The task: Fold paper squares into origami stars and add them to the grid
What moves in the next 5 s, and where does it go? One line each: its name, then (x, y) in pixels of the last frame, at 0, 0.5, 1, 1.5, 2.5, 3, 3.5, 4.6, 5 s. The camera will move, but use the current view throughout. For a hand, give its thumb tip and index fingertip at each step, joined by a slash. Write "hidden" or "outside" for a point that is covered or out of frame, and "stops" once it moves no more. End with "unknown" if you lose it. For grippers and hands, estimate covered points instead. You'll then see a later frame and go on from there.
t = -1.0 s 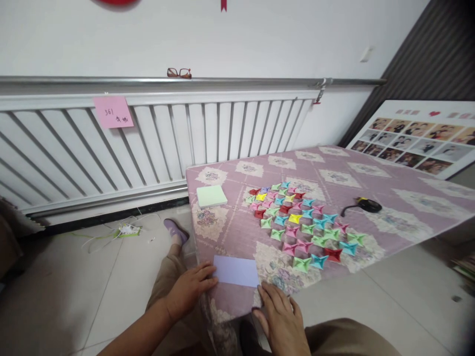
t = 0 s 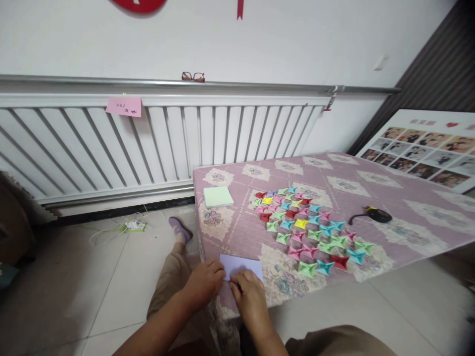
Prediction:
lavender origami paper: (241, 268) (241, 267) (233, 277) (238, 282) (238, 272) stops
left hand: (223, 280)/(224, 279) (222, 277)/(221, 278) (214, 299)/(223, 282) (223, 287)/(233, 287) (226, 275)/(225, 282) (227, 274)/(224, 281) (227, 271)/(225, 278) (227, 273)/(223, 281) (226, 273)/(229, 269)
right hand: (235, 281)/(231, 281) (235, 282)/(232, 282) (248, 290)/(238, 286) (255, 300)/(247, 297) (249, 278)/(250, 287) stops

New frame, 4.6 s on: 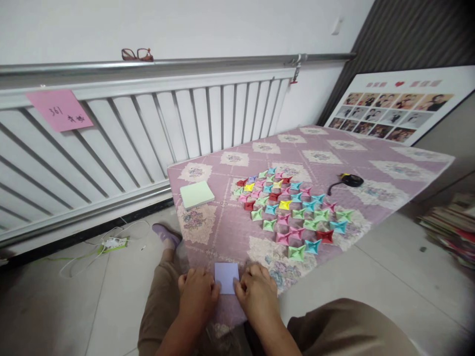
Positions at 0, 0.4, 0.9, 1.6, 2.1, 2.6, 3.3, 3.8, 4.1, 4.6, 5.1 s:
lavender origami paper: (226, 277) (227, 277) (231, 279) (229, 277) (230, 278) (227, 276) (226, 277) (227, 278) (225, 277) (236, 269) (233, 287)
left hand: (215, 281)/(212, 290) (213, 281)/(217, 275) (221, 289)/(234, 280) (218, 287)/(229, 277) (218, 292)/(231, 285) (225, 298)/(228, 290) (207, 300)/(216, 291) (215, 308)/(225, 295) (216, 306)/(226, 294) (208, 304)/(212, 281) (213, 305)/(223, 304)
right hand: (239, 278)/(243, 289) (238, 278)/(242, 288) (244, 279)/(244, 282) (226, 310)/(222, 291) (244, 307)/(238, 294) (230, 311)/(225, 298) (228, 309)/(223, 294) (247, 299)/(243, 288) (235, 279)/(236, 270) (243, 290)/(242, 290) (243, 304)/(237, 294)

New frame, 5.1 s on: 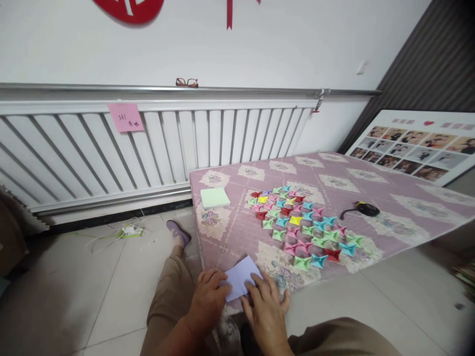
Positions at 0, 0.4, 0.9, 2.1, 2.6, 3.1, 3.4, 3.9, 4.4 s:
left hand: (223, 288)/(231, 290) (213, 284)/(225, 281) (213, 283)/(224, 282) (217, 270)/(215, 271) (219, 269)/(215, 268) (219, 267)/(216, 267) unknown
right hand: (249, 293)/(245, 284) (240, 291)/(234, 288) (236, 293)/(231, 288) (238, 281)/(240, 290) (237, 280)/(240, 290) (237, 280)/(240, 289) (237, 280)/(239, 289) (237, 279)/(240, 289) (241, 283)/(240, 286)

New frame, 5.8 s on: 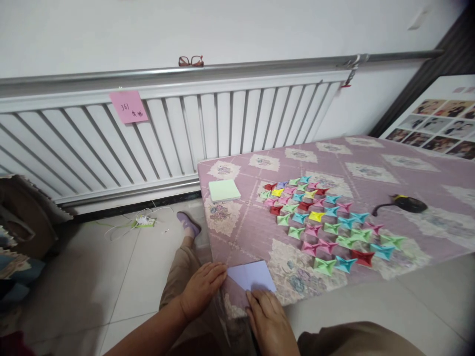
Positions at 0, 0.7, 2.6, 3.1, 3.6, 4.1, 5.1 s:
left hand: (218, 280)/(227, 274) (218, 279)/(226, 273) (200, 292)/(214, 277) (233, 284)/(226, 257) (238, 278)/(242, 271) (236, 270)/(241, 274) (238, 271)/(234, 274)
right hand: (250, 306)/(246, 293) (249, 308)/(248, 295) (255, 285)/(248, 285) (263, 275)/(262, 274) (262, 284)/(257, 283) (260, 298)/(253, 291) (256, 284)/(256, 292)

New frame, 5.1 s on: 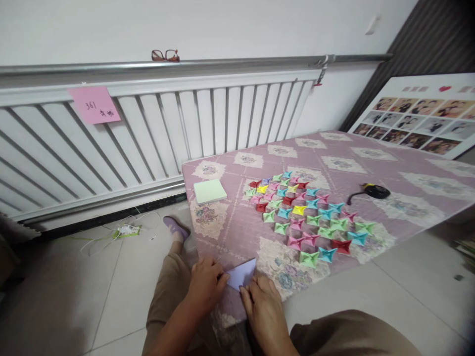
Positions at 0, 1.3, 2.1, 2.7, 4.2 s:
left hand: (226, 275)/(223, 278) (226, 272)/(221, 275) (227, 273)/(220, 274) (219, 268)/(215, 267) (218, 297)/(218, 275)
right hand: (245, 287)/(246, 295) (243, 283)/(249, 294) (243, 292)/(235, 286) (233, 306)/(230, 285) (252, 312)/(245, 299)

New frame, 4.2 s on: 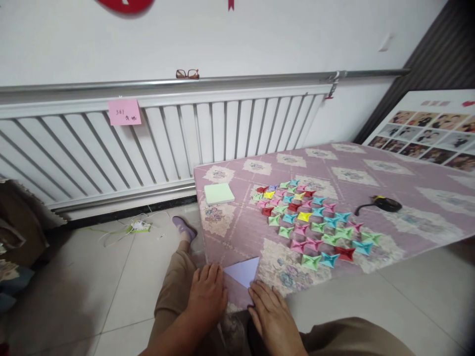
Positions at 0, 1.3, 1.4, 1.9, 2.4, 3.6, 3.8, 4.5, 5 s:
lavender origami paper: (244, 271) (247, 271) (247, 270) (243, 274) (245, 277) (235, 301) (236, 314) (236, 328) (235, 327)
left hand: (223, 287)/(223, 268) (247, 316)/(249, 275) (247, 319)/(249, 276) (248, 320)/(249, 275) (247, 321)/(250, 278) (226, 294)/(224, 298) (227, 307)/(227, 310) (229, 316)/(236, 317) (225, 315)/(230, 318)
right hand: (253, 302)/(248, 291) (256, 302)/(248, 289) (255, 290)/(248, 280) (244, 269)/(243, 261) (246, 272)/(246, 265) (251, 286)/(249, 294) (247, 299)/(247, 302) (238, 321)/(245, 319) (236, 314)/(242, 315)

